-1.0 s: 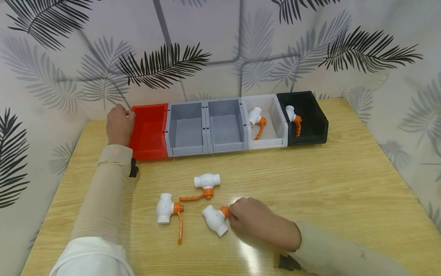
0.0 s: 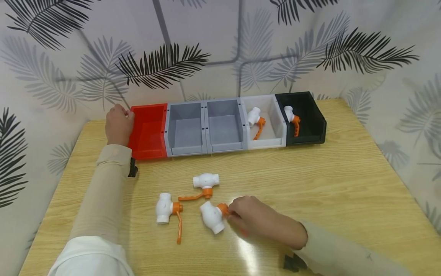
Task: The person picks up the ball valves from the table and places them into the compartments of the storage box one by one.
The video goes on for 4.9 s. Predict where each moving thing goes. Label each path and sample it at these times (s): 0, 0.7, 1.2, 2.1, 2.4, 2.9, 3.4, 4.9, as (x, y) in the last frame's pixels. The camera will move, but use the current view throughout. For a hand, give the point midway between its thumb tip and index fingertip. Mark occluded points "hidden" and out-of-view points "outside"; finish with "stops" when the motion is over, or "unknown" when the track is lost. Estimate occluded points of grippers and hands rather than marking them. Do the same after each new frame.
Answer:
white ball valve with orange handle: (216, 215) (229, 164) (228, 142) (223, 118) (221, 119) (218, 122) stops
right hand: (232, 212) (239, 170) (236, 151) (235, 129) (231, 129) (226, 129) stops

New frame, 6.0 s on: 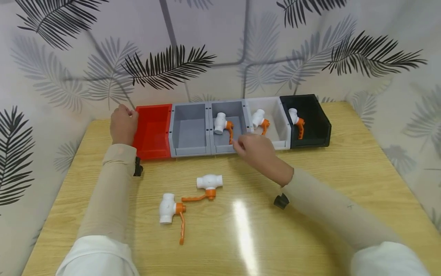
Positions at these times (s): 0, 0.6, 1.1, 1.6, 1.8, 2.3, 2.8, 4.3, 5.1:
right hand: (240, 146) (289, 148) (319, 122) (320, 101) (317, 99) (315, 99) (317, 102) stops

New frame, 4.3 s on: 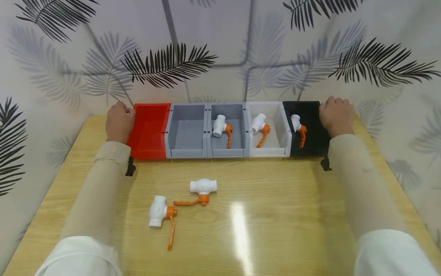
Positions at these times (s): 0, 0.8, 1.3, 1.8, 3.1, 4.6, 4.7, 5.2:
white ball valve with orange handle: (203, 190) (203, 190) (203, 190) (203, 190) (203, 192) (187, 160) (185, 156) (180, 139)
left hand: (137, 114) (140, 115) (183, 178) (194, 199) (197, 204) (184, 178) (183, 174) (181, 154)

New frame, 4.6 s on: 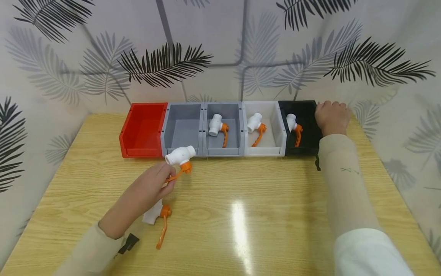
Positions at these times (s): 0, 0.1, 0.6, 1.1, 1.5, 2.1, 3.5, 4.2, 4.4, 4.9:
white ball valve with orange handle: (181, 159) (180, 155) (175, 137) (176, 130) (182, 134) (186, 135) (187, 129) stops
left hand: (178, 176) (178, 172) (176, 153) (180, 143) (185, 144) (190, 144) (191, 143) (190, 145) (190, 145) (168, 160)

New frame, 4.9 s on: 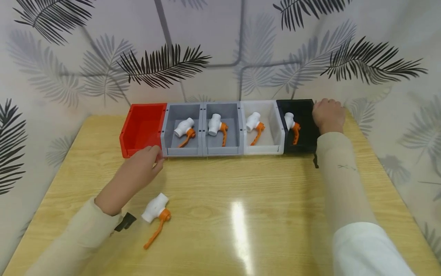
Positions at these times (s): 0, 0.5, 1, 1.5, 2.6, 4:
white ball valve with orange handle: (158, 212) (158, 212) (158, 212) (158, 212) (158, 209) (158, 200)
left hand: (168, 160) (158, 183) (160, 210) (164, 218) (167, 221) (160, 214)

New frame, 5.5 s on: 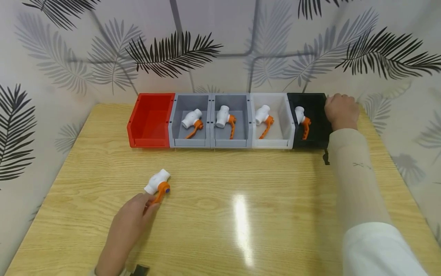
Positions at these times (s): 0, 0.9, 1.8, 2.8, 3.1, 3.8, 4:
white ball valve with orange handle: (159, 185) (154, 149) (152, 125) (159, 122) (159, 122) (156, 118) (156, 118)
left hand: (164, 198) (156, 167) (156, 142) (160, 134) stops

